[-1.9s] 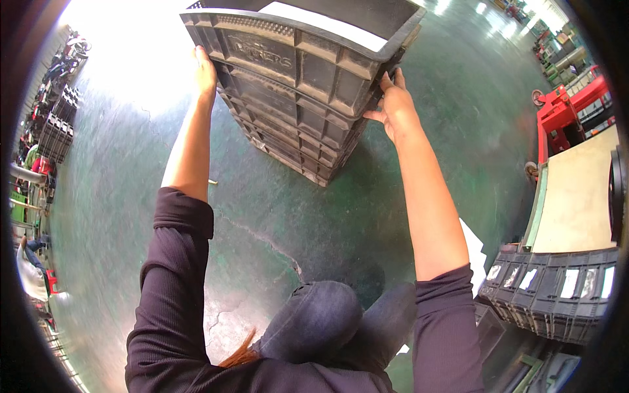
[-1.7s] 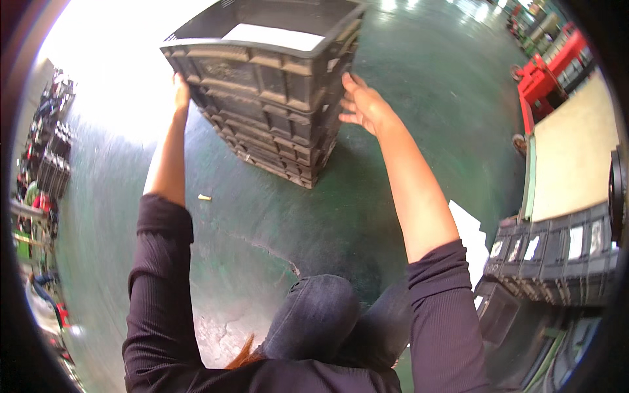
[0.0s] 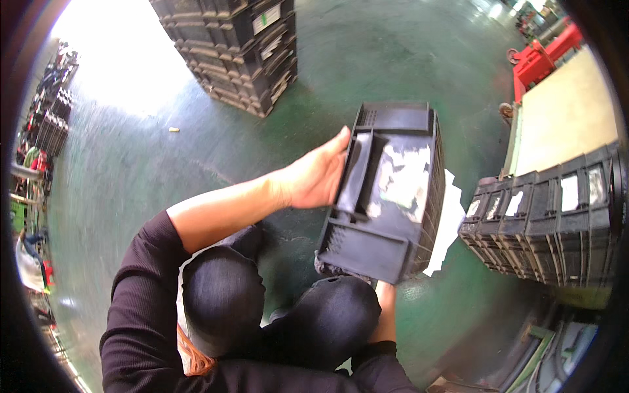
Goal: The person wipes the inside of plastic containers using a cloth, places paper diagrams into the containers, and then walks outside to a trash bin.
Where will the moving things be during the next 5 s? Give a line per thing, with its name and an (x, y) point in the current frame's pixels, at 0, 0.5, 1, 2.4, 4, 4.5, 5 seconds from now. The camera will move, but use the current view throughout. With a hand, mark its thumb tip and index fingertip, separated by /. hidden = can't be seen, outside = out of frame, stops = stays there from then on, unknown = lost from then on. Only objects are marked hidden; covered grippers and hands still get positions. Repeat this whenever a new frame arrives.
black plastic crate: (383, 192) (339, 182) (328, 164) (329, 183) (329, 175) (324, 177) (323, 183)
gray cloth: (329, 269) (329, 269) (329, 269) hidden hidden (350, 236) (305, 189)
left hand: (348, 124)/(384, 159) (272, 177)/(280, 181) (242, 146)/(254, 144) (308, 164)/(304, 156) (312, 155)/(310, 139) (306, 153)/(307, 139) (300, 153)/(301, 139)
right hand: (409, 242)/(402, 231) (397, 232)/(390, 220) (386, 225)/(369, 222) unknown

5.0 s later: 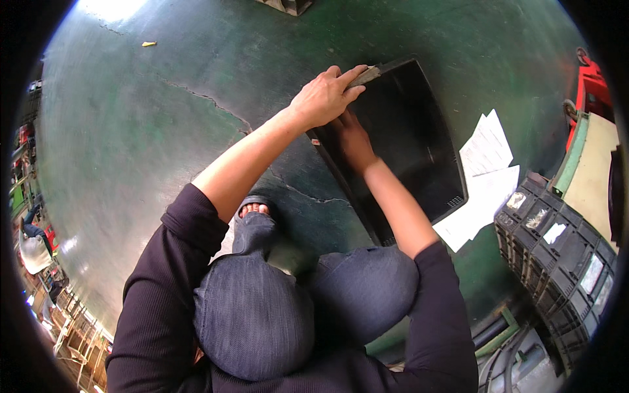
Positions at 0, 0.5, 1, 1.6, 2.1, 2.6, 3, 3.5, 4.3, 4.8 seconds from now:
black plastic crate: (391, 149) (398, 129) (394, 140) (393, 141) (390, 138) (393, 141) (397, 141) (383, 152) stops
gray cloth: (341, 120) (368, 97) (474, 144) (448, 107) (413, 231) (312, 162) (318, 137) (412, 230) (446, 388) (293, 392)
white paper sheet: hidden hidden hidden hidden hidden hidden hidden (489, 177) (517, 195) (526, 83)
left hand: (359, 87)/(361, 62) (349, 83)/(346, 60) (349, 95)/(351, 62) (336, 101)/(351, 62) (333, 100)/(346, 61) (319, 100)/(328, 91) (299, 85)/(328, 94) (409, 182)/(414, 181) (435, 368)/(448, 342) (319, 358)/(305, 335)
right hand: (341, 138)/(333, 123) (348, 121)/(342, 106) (473, 147)/(480, 135) (449, 123)/(450, 108) (406, 241)/(411, 229) (314, 161)/(310, 149) (314, 149)/(313, 139) (470, 185)/(474, 180) (523, 220)/(544, 209) (533, 132)/(530, 110)

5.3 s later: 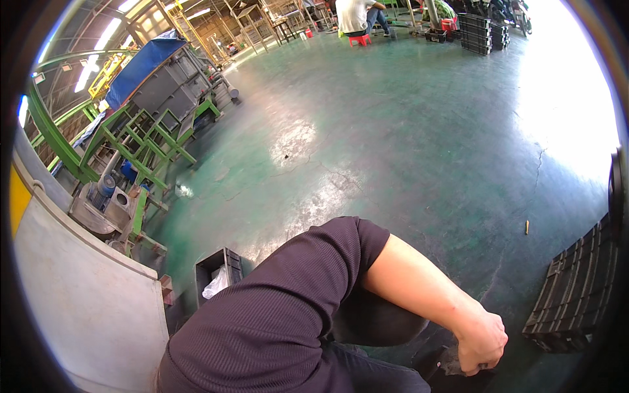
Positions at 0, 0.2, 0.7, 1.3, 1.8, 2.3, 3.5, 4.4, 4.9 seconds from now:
black plastic crate: (462, 379) (462, 379) (462, 379) (462, 379) (462, 379) (462, 379) outside hidden hidden
gray cloth: (454, 361) (451, 362) (449, 365) (440, 382) outside outside outside (483, 370) (485, 380)
white paper sheet: outside outside (498, 391) outside outside (433, 389) outside hidden hidden
left hand: (467, 371)/(473, 365) (466, 375)/(473, 369) (464, 379)/(471, 373) outside/(445, 391) outside outside outside outside outside

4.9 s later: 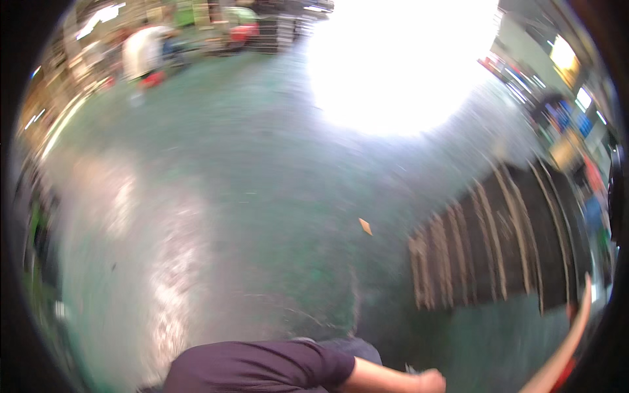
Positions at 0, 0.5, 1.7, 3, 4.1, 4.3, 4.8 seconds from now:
black plastic crate: (560, 236) (553, 227) (540, 211) (543, 220) stops
black plastic crate: hidden hidden hidden hidden hidden outside (411, 384)
gray cloth: (413, 371) (403, 368) (403, 370) outside outside outside outside
left hand: (427, 388)/(427, 388) (425, 392)/(426, 392) (426, 392)/(428, 387) outside outside outside outside
right hand: (587, 275)/(586, 274) (586, 268)/(581, 268) (582, 247)/(575, 249) unknown

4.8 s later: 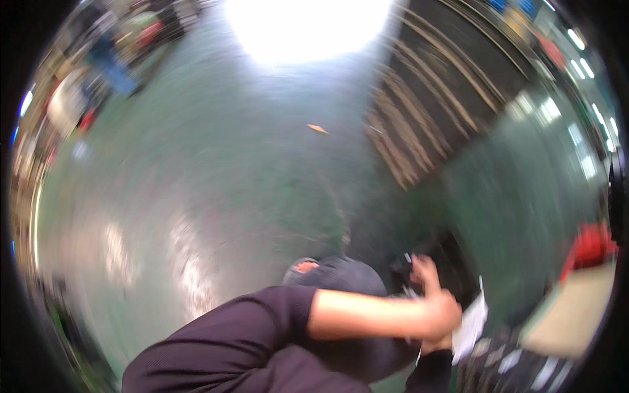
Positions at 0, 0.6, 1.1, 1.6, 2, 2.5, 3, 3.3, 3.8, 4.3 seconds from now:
black plastic crate: (440, 275) (439, 280) (464, 288) (462, 292) (464, 297) (453, 314) (473, 312) (479, 304) (429, 294) (434, 295)
gray cloth: (415, 312) (395, 296) (390, 285) (398, 286) (397, 260) (407, 267) (447, 260) (433, 237) (479, 262) (432, 290)
left hand: (438, 322)/(441, 308) (432, 316)/(436, 302) (425, 310)/(431, 294) (435, 283)/(455, 253) (439, 243)/(429, 242) (446, 254)/(429, 250) (462, 256)/(459, 250) (461, 214)/(452, 207) (541, 194)/(531, 196) (459, 249)/(460, 236)
right hand: (422, 258)/(424, 260) (468, 324)/(454, 318) (470, 314)/(483, 304) (469, 294)/(479, 284) (487, 311)/(477, 297) (483, 318)/(474, 305) (490, 325)/(482, 312) (493, 340)/(497, 333) (398, 334)/(401, 328) (412, 326)/(423, 320)

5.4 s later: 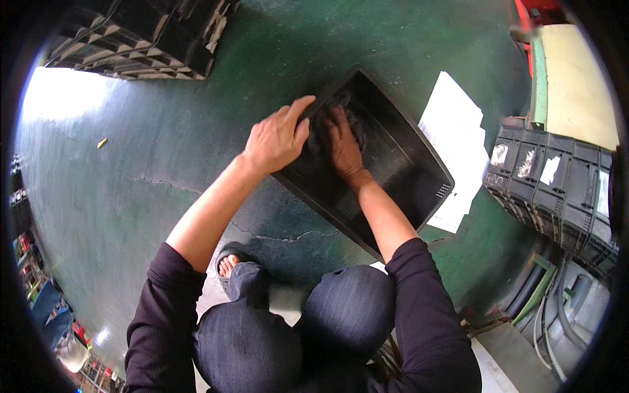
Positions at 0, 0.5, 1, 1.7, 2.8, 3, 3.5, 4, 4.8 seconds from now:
black plastic crate: (364, 162) (362, 161) (362, 149) (366, 156) (372, 157) (378, 150) (373, 150) (369, 155) (362, 173)
gray cloth: (334, 123) (396, 171) (323, 148) (331, 160) (375, 209) (334, 141) (392, 146) (273, 176) (374, 96)
left hand: (310, 120)/(311, 94) (318, 112)/(318, 85) (319, 108)/(317, 81) (321, 110)/(319, 84) (319, 111)/(317, 83) (311, 115)/(306, 86) (309, 121)/(300, 94) (294, 118)/(306, 110) (311, 139)/(296, 122)
right hand: (330, 130)/(329, 111) (397, 175)/(408, 165) (302, 162)/(292, 147) (333, 174)/(326, 154) (377, 215)/(377, 208) (336, 161)/(334, 147) (377, 167)/(377, 153) (284, 191)/(285, 176) (380, 108)/(381, 94)

